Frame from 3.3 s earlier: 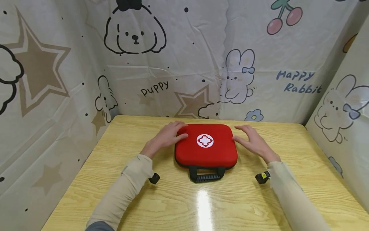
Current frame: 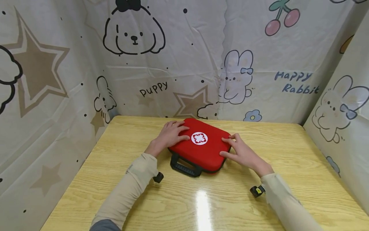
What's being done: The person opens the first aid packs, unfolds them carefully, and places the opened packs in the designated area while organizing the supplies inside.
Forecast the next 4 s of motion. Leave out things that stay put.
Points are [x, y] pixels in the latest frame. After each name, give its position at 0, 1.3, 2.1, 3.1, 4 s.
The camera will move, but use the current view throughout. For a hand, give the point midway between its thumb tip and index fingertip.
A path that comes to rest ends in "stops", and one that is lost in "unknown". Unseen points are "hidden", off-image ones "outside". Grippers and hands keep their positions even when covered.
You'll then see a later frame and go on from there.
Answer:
left hand: [189, 132] [207, 142] [209, 143] stops
right hand: [220, 145] [226, 137] [229, 140] stops

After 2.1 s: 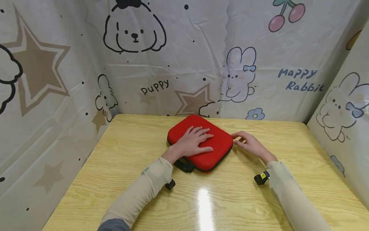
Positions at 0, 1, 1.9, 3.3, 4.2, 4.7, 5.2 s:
right hand: [231, 139] [230, 138] [231, 139] [232, 154] [227, 159] [225, 162] [222, 166]

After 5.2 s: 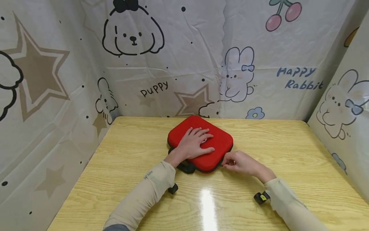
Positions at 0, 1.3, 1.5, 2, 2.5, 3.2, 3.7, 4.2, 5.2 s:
right hand: [222, 166] [221, 168] [221, 168] [219, 165] [220, 164] [229, 155] [234, 143] [233, 143] [226, 151]

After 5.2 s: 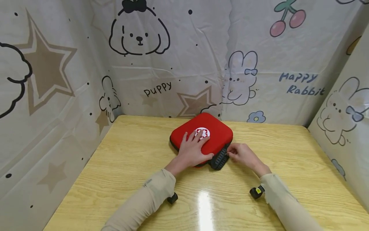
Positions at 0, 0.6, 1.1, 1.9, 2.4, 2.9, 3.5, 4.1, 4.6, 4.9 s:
right hand: [227, 153] [222, 156] [217, 160] [212, 163] [219, 161] [230, 155] [233, 148] [234, 151] [233, 157] [229, 162]

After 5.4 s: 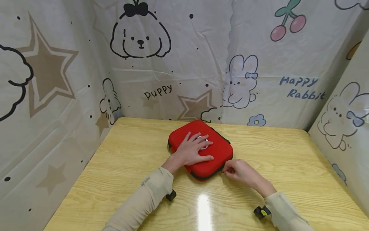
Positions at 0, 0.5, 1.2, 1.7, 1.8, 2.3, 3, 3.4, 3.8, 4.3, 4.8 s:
right hand: [223, 172] [217, 176] [214, 179] [213, 181] [214, 182] [212, 182] [207, 183] [204, 183] [202, 182] [190, 182] [197, 178]

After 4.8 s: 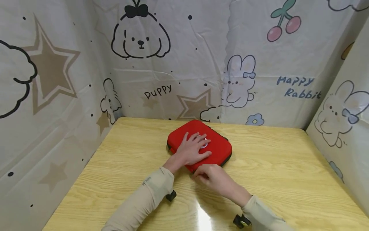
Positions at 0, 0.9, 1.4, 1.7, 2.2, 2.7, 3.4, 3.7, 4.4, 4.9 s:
red first aid kit: [199, 148] [199, 148] [199, 149] [199, 149] [203, 148] [205, 148] [207, 147] stops
left hand: [209, 146] [209, 146] [209, 146] [208, 146] [206, 141] [202, 136] [211, 159] [210, 159] [211, 157] [209, 154]
right hand: [196, 175] [214, 148] [214, 143] [215, 144] [217, 150] [215, 158] [229, 163] [228, 166] stops

